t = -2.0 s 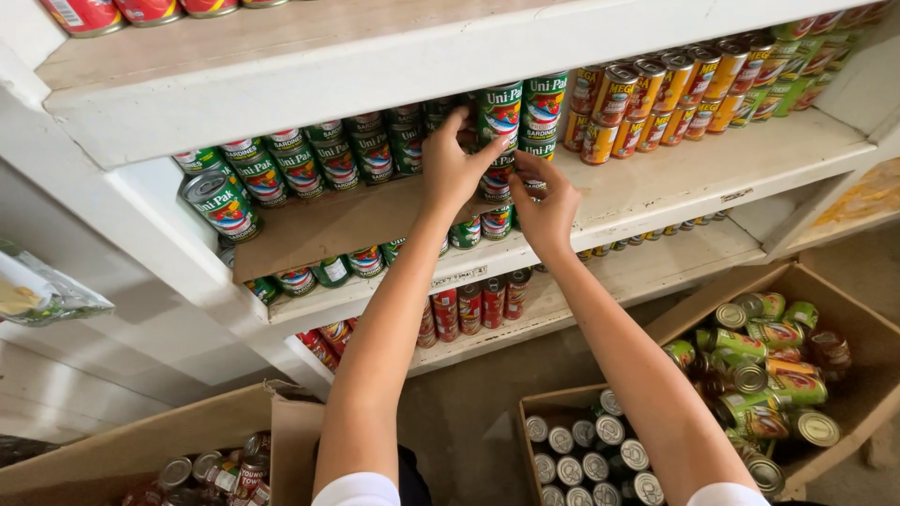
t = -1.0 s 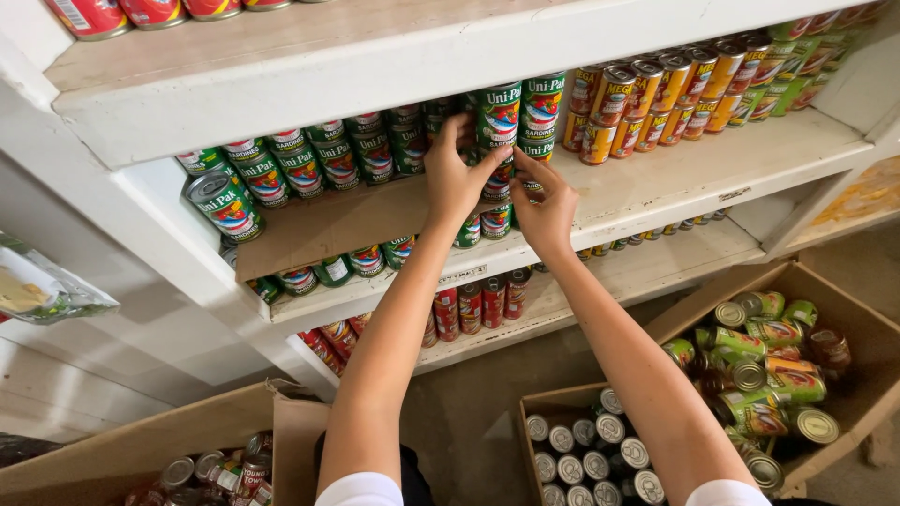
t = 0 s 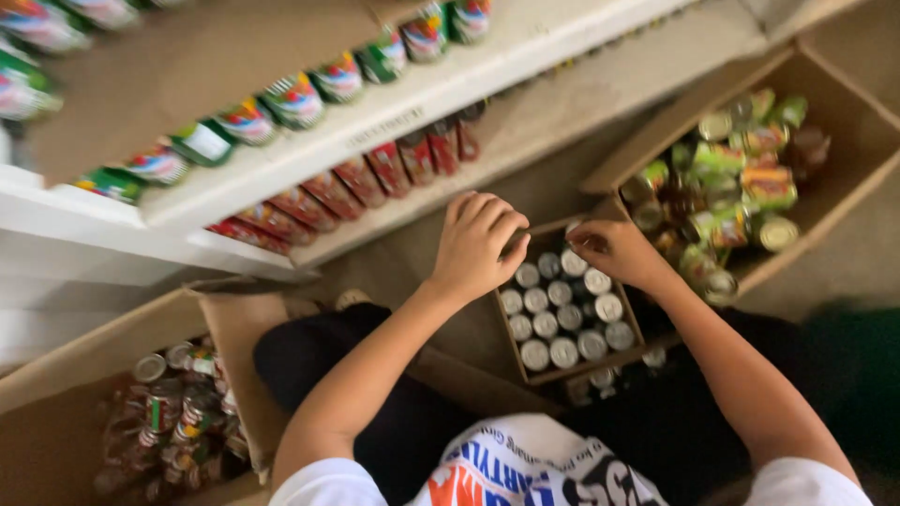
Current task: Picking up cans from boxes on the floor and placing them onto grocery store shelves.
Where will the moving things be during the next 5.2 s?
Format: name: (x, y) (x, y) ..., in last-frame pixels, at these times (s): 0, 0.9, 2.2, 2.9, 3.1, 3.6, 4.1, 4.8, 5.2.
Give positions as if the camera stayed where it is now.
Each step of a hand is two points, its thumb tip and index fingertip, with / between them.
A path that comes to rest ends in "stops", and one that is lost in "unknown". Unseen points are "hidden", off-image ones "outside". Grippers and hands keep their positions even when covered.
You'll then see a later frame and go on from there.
green Uni-Pak sardine can: hidden (595, 272) (551, 236) outside outside outside outside outside outside
left hand: (526, 236)/(521, 227) (532, 300)/(531, 286) (560, 272)/(537, 234) (378, 45)/outside outside outside outside stops
right hand: (579, 247)/(573, 235) (595, 292)/(603, 262) (572, 252)/(567, 227) (399, 71)/(403, 16) (361, 40)/outside (341, 55)/outside (344, 55)/outside (360, 75)/outside (363, 75)/outside

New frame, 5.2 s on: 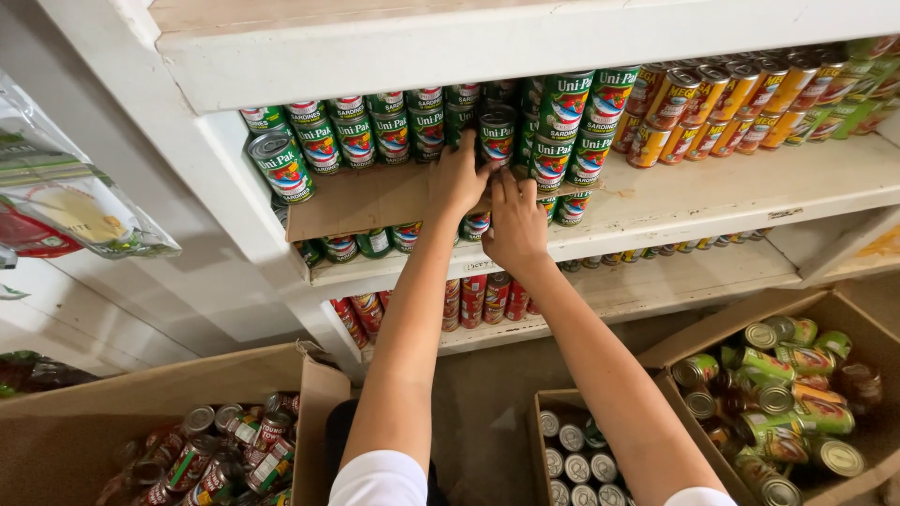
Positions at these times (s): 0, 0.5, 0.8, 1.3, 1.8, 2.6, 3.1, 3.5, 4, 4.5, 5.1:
green Uni-Pak sardine can: hidden hidden hidden (636, 444) (646, 451) (607, 416) (613, 414) (617, 405) (541, 246) (515, 146) (512, 142)
left hand: (497, 163)/(472, 131) (499, 154)/(479, 131) (551, 295)/(543, 291) (596, 464)/(600, 455) (595, 461)/(607, 450) (590, 408)/(608, 407) (591, 405)/(601, 390) (602, 429)/(602, 402) (539, 282)/(518, 233) (509, 174)/(493, 130) (508, 173)/(488, 140)
right hand: (492, 238)/(500, 176) (496, 255)/(501, 201) (583, 382)/(572, 346) (640, 491)/(631, 460) (658, 475)/(654, 442) (626, 432)/(626, 400) (631, 440)/(633, 397) (639, 430)/(636, 394) (556, 280)/(567, 244) (527, 183)/(536, 153) (519, 203)/(529, 160)

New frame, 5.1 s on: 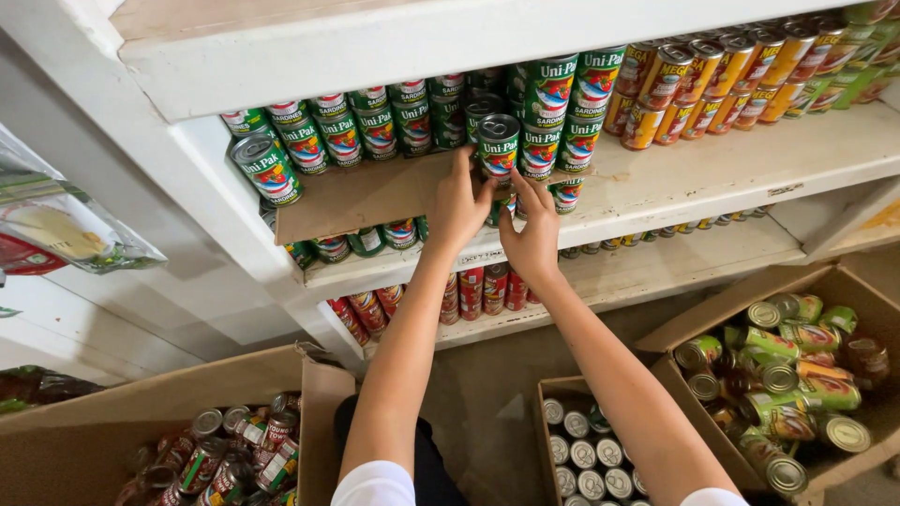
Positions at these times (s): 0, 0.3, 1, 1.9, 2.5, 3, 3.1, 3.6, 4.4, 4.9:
green Uni-Pak sardine can: (496, 148) (498, 178) stops
green Uni-Pak sardine can: hidden hidden hidden (656, 480) (641, 494) (637, 444) (630, 428) (624, 422) (587, 337) (462, 117)
green Uni-Pak sardine can: hidden hidden hidden (603, 483) (595, 486) (581, 474) stops
left hand: (495, 179)/(473, 147) (494, 178)/(472, 145) (623, 488)/(627, 458) outside/(613, 502) (575, 489)/(580, 463) (626, 470)/(624, 438) (619, 456)/(622, 432) (613, 447)/(618, 414) (592, 377)/(577, 324) (475, 135)/(447, 104)
right hand: (507, 210)/(514, 166) (518, 222)/(521, 186) (642, 459)/(639, 434) outside/(643, 487) outside/(636, 475) (652, 453)/(648, 420) (652, 458)/(649, 418) (646, 456)/(646, 409) (608, 373)/(615, 344) (504, 204)/(504, 155)

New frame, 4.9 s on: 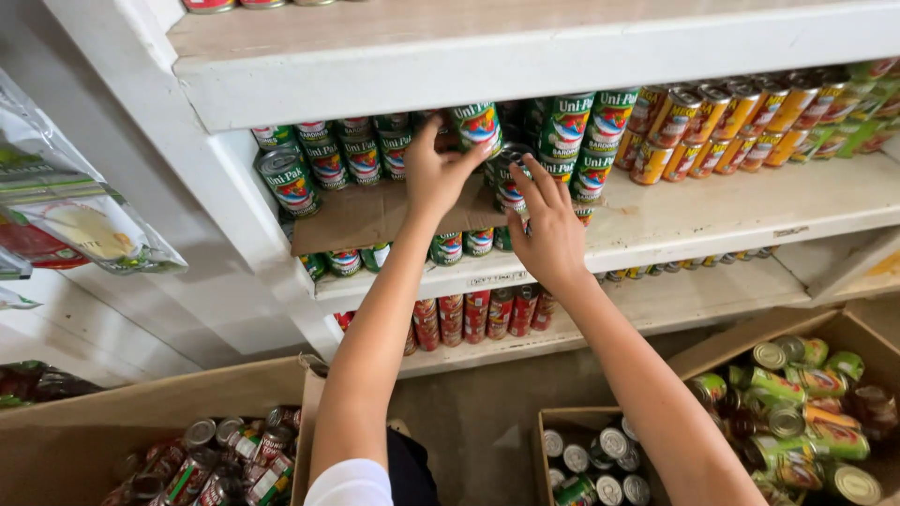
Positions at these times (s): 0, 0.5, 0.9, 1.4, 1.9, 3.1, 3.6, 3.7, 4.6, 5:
green Uni-Pak sardine can: (477, 128) (493, 125) (492, 129) (494, 129) (492, 131) (501, 129) (499, 128) (505, 123) stops
left hand: (488, 144)/(463, 115) (501, 136)/(475, 116) (497, 139)/(470, 119) (494, 146)/(468, 111) (490, 150)/(466, 126) (495, 152)/(474, 127) (491, 153)/(474, 129) (488, 157)/(473, 130) (545, 330)/(544, 303) (580, 424)/(587, 396)
right hand: (512, 211)/(515, 163) (508, 218)/(503, 168) (505, 224)/(500, 171) (509, 225)/(502, 169) (508, 229)/(502, 171) (509, 229)/(505, 171) (509, 229)/(505, 171) (509, 232)/(507, 174) (569, 322)/(566, 294) (611, 436)/(609, 410)

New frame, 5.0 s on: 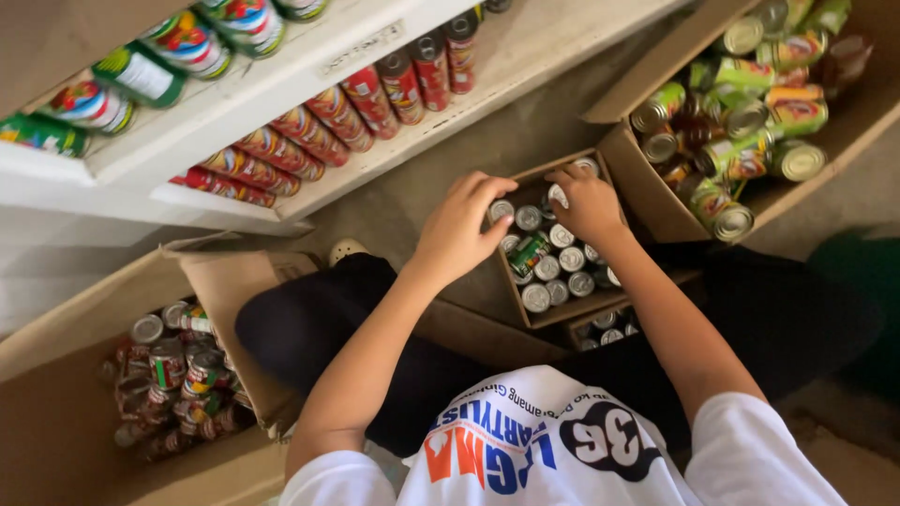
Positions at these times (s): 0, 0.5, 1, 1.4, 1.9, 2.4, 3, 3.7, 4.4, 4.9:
green Uni-Pak sardine can: hidden (559, 203) (533, 203) (513, 180) (509, 168) outside outside outside outside outside
left hand: (510, 222)/(514, 188) (518, 227)/(520, 204) (541, 241)/(528, 175) (531, 219)/(513, 170) (516, 210)/(502, 150) outside outside outside outside outside
right hand: (555, 204)/(550, 178) (569, 215)/(559, 188) (551, 177)/(550, 162) (533, 193)/(527, 140) (530, 179)/(536, 142) outside outside outside outside outside

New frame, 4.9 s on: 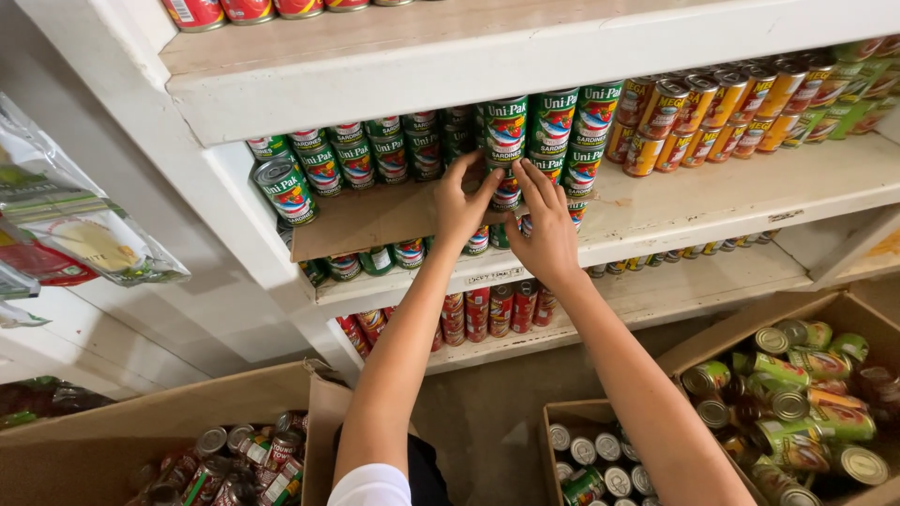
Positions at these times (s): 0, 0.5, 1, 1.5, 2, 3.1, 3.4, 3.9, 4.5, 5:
green Uni-Pak sardine can: (582, 486) (582, 486) (582, 486) (582, 486) (596, 480) (616, 398) (578, 356) (455, 174) (473, 170) (473, 167)
left hand: (500, 172)/(485, 150) (501, 196)/(474, 174) (593, 402)/(585, 384) (595, 496)/(597, 475) (584, 492)/(590, 468) (617, 426)/(611, 395) (604, 393)/(581, 362) (478, 202)/(453, 181) (486, 201)/(455, 173) (487, 200)/(452, 172)
right hand: (513, 218)/(517, 159) (537, 243)/(543, 198) (607, 406)/(605, 371) (631, 503)/(624, 461) (611, 494)/(600, 464) (612, 437)/(636, 396) (588, 394)/(606, 346) (486, 265)/(488, 214) (474, 270)/(481, 219) (478, 274)/(479, 224)

